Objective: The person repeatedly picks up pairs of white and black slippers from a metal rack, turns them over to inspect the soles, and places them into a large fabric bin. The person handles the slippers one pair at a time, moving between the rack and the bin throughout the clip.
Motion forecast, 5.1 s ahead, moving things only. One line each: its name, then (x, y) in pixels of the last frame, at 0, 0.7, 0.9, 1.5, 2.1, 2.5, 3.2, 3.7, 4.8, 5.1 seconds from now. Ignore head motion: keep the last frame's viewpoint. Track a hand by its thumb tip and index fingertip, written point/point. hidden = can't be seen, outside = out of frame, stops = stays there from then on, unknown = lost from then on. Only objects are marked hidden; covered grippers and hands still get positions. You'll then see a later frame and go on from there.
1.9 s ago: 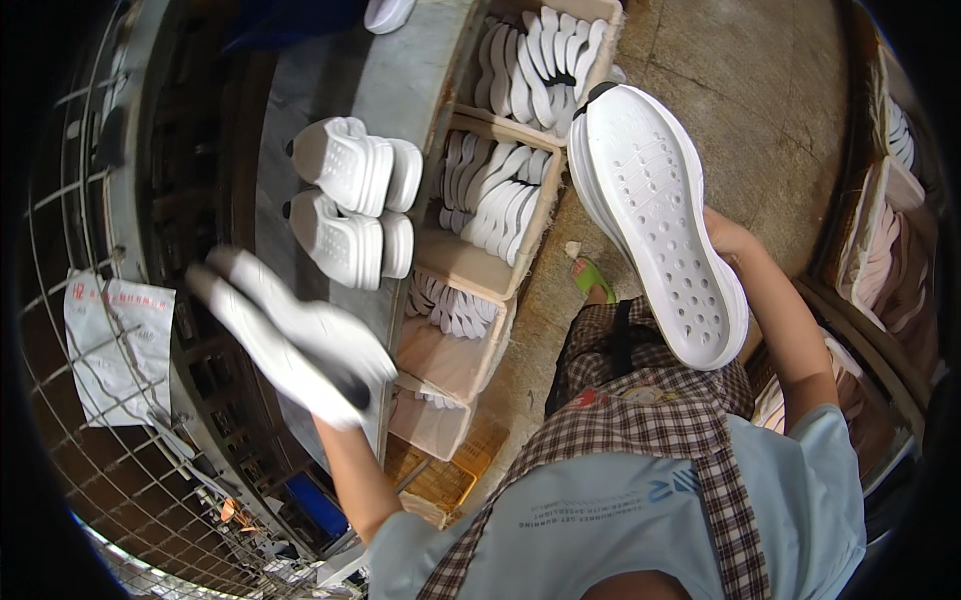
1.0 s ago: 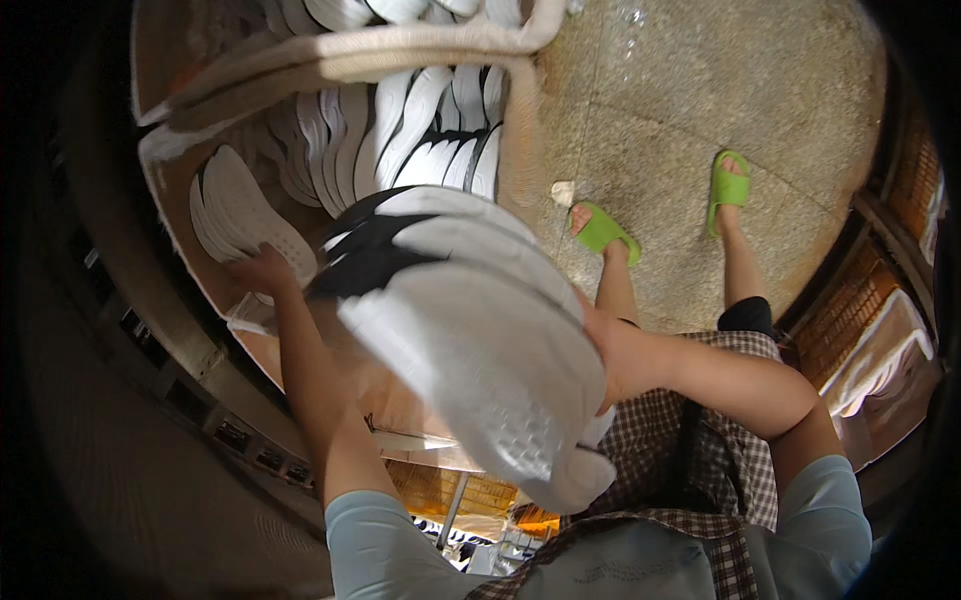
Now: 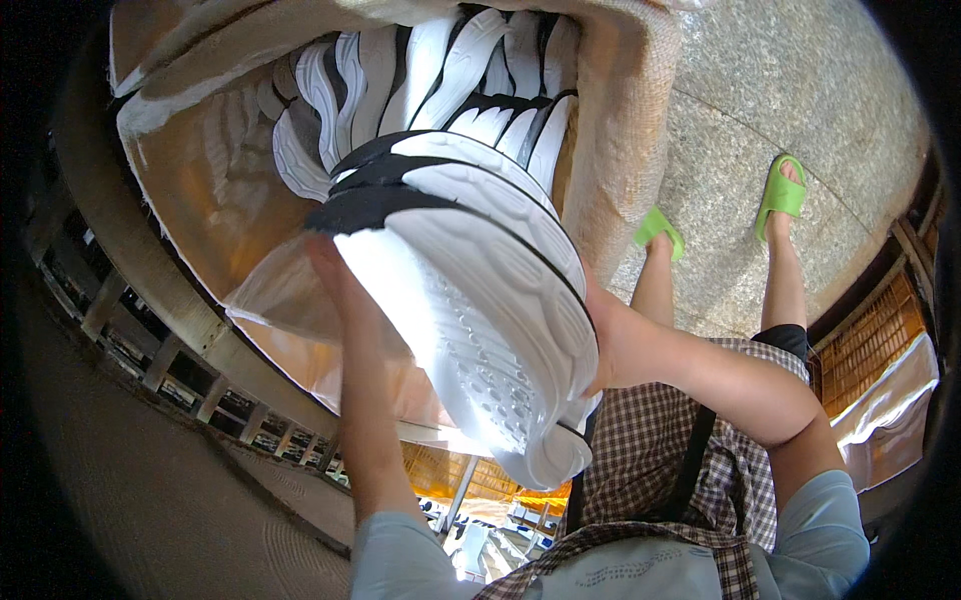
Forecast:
stack of white and black soles: (463, 300) (309, 337) (229, 256) (287, 180) (133, 310) hidden hidden hidden hidden hidden
left hand: (320, 243)/(297, 239) (291, 339)/(307, 298) (224, 274)/(179, 302) (294, 187)/(261, 189) (690, 417)/(689, 350) unknown
right hand: (548, 378)/(544, 219) (400, 364)/(389, 221) (504, 272)/(484, 195) (521, 248)/(523, 232) (783, 404)/(784, 381) unknown

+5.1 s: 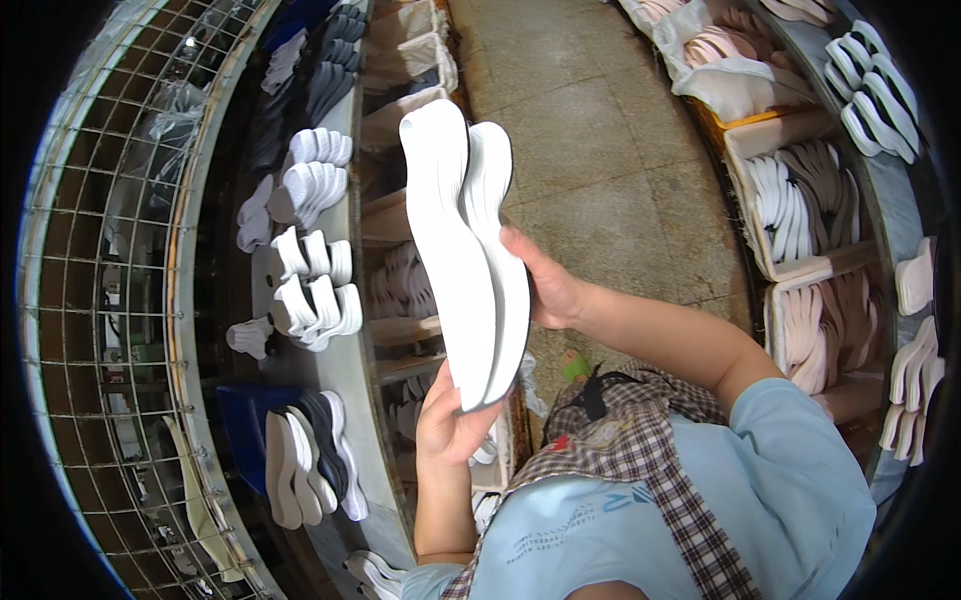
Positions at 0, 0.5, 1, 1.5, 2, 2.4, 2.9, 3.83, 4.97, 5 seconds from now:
white sole with black tread: (449, 247) (477, 335) (512, 353) (510, 353) (475, 350) (448, 343) (435, 346) (430, 376) (382, 398) (383, 396)
white sole with black tread: (499, 255) (525, 334) (550, 346) (549, 348) (517, 313) (504, 305) (501, 292) (480, 320) (532, 270) (533, 271)
left hand: (455, 393)/(472, 348) (473, 303)/(489, 296) (516, 330)/(534, 316) (516, 333)/(534, 321) (477, 322)/(476, 292) (468, 331)/(474, 298) (462, 337)/(444, 299) (450, 338)/(466, 318) (384, 371)/(406, 325) (385, 368)/(407, 320)
right hand: (503, 226)/(469, 216) (520, 289)/(487, 321) (562, 291)/(533, 329) (558, 293)/(531, 329) (527, 324)/(491, 300) (525, 345)/(505, 297) (520, 373)/(501, 315) (529, 333)/(486, 323) (609, 252)/(538, 264) (609, 252)/(538, 265)

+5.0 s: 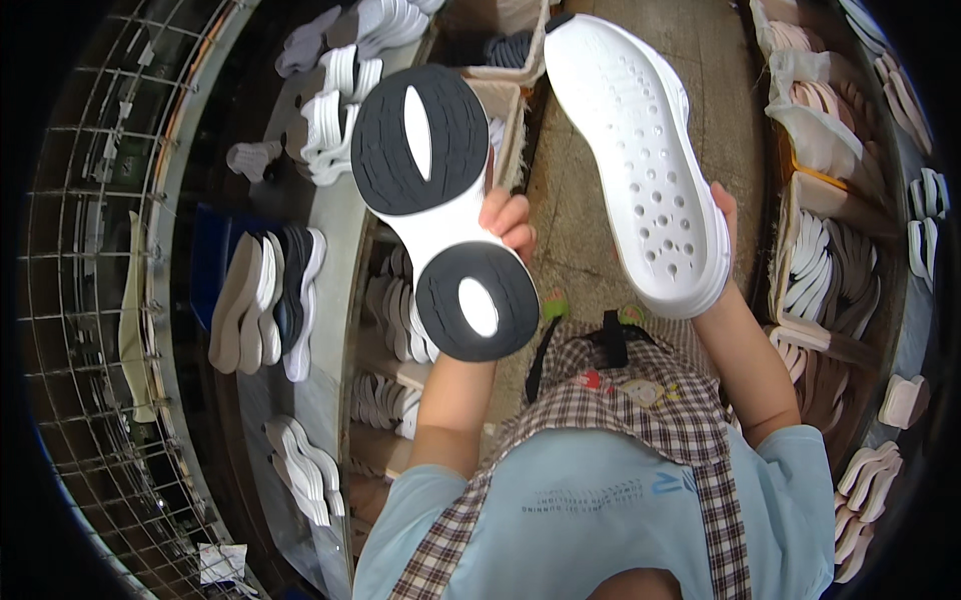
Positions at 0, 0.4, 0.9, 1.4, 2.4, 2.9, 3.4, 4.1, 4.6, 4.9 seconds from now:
white sole with black tread: (441, 214) (446, 216) (409, 261) (340, 261) (286, 73) (314, 42) (587, 238) (567, 429) (471, 486) (417, 434)
white sole with black tread: (638, 165) (613, 171) (458, 232) (403, 256) (321, 75) (366, 51) (613, 218) (589, 399) (506, 430) (433, 370)
stack of white and black soles: (348, 75) (348, 75) (348, 75) (348, 75) (368, 83) (423, 61) (500, 189) (614, 364) (492, 385) (397, 331)
left hand: (441, 193)/(490, 151) (432, 198)/(480, 179) (426, 225)/(484, 186) (378, 260)/(439, 214) (283, 78)/(300, 75) (328, 42)/(349, 47) (570, 244)/(546, 221) (499, 424)/(507, 400) (432, 436)/(436, 428) (358, 408)/(363, 404)
right hand: (718, 184)/(642, 164) (699, 179)/(615, 174) (590, 198)/(517, 214) (577, 167)/(540, 199) (408, 74)/(409, 88) (465, 56)/(441, 63) (596, 203)/(577, 219) (566, 369)/(560, 386) (460, 363)/(474, 377) (404, 282)/(404, 294)

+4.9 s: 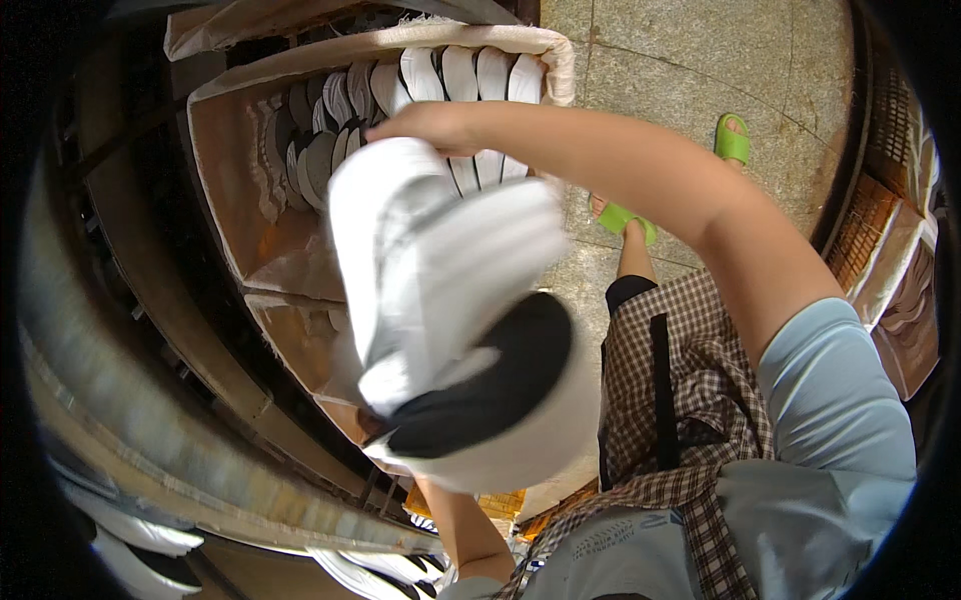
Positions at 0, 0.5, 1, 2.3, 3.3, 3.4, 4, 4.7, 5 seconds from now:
white sole with black tread: (488, 405) (249, 211) (323, 160) hidden hidden hidden hidden hidden hidden
white sole with black tread: (473, 277) (214, 188) (286, 161) hidden hidden hidden hidden hidden hidden
stack of white and black soles: (383, 225) (186, 191) (262, 162) hidden hidden hidden hidden hidden hidden
left hand: (375, 407)/(379, 388) (280, 288)/(249, 312) (352, 240)/(303, 239) unknown
right hand: (362, 136)/(371, 161) (333, 182)/(323, 158) (382, 199)/(362, 165) (867, 153)/(861, 138) unknown

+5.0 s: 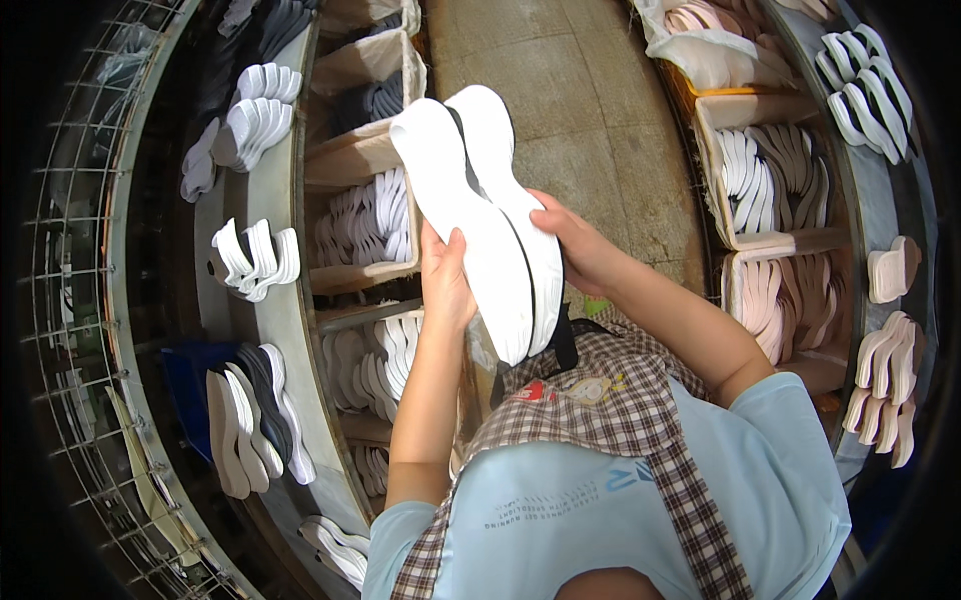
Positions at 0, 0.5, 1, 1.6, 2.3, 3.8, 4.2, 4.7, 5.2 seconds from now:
white sole with black tread: (466, 232) (426, 213) (403, 216) (443, 272) (372, 286) (310, 254) (421, 240) (449, 243) (413, 178)
white sole with black tread: (514, 214) (488, 181) (468, 171) (479, 228) (538, 158) (384, 275) (441, 171) (440, 180) (371, 138)
left hand: (463, 228)/(453, 201) (446, 225)/(409, 185) (427, 222)/(420, 190) (422, 233)/(445, 215) (363, 267)/(410, 262) (391, 272)/(424, 244) (440, 265)/(365, 232) (231, 314)/(257, 315) (214, 280)/(260, 286)
right hand: (530, 210)/(499, 204) (519, 251)/(498, 195) (518, 265)/(492, 195) (505, 247)/(487, 219) (623, 169)/(528, 166) (448, 350)/(413, 297) (453, 299)/(470, 186) (458, 282)/(468, 217) (408, 214)/(448, 159)

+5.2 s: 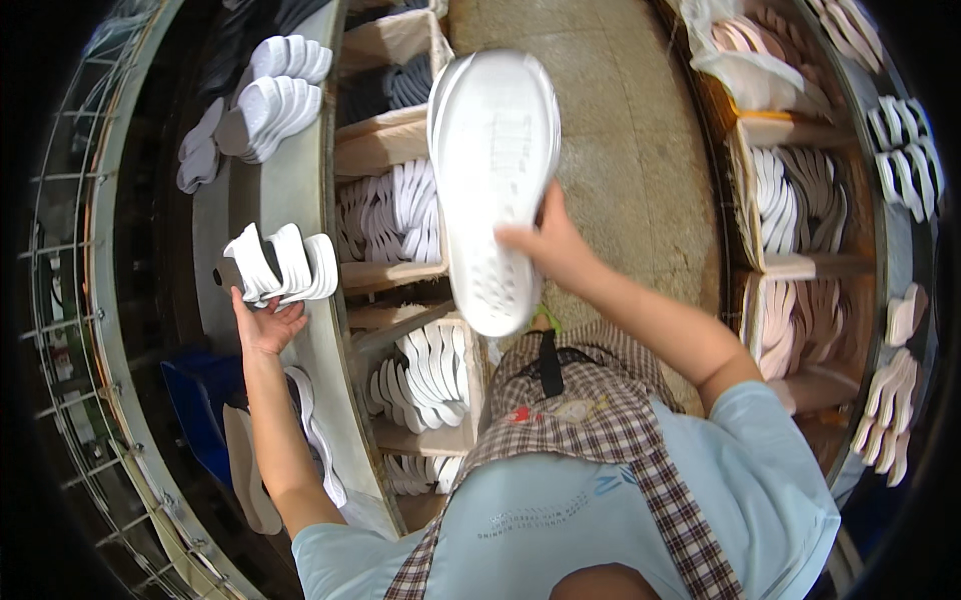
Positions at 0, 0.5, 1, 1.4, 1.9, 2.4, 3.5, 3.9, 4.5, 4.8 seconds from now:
white sole with black tread: (495, 187) (518, 174) (553, 219) (584, 317) (461, 405) (464, 402) (461, 407) (452, 405) (462, 405) (461, 407)
white sole with black tread: (443, 135) (495, 257) (552, 303) (539, 304) (442, 407) (443, 398) stops
stack of white and black soles: (279, 265) (279, 266) (380, 370) (512, 345) (404, 403) (417, 400) stops
left hand: (232, 285)/(284, 290) (246, 283)/(272, 273) (349, 396)/(364, 364) (529, 368)/(518, 370) (433, 434)/(405, 431) (434, 435)/(418, 435) (447, 419)/(402, 414) (434, 408)/(391, 404) (467, 436)/(433, 427) (470, 433)/(454, 430)
right hand: (503, 233)/(533, 170) (551, 146)/(515, 171) (581, 194)/(558, 212) (591, 325)/(582, 307) (470, 414)/(465, 386) (483, 423)/(477, 408) (469, 370)/(454, 361) (455, 371)/(448, 372) (468, 379)/(460, 378) (464, 379)/(456, 378)

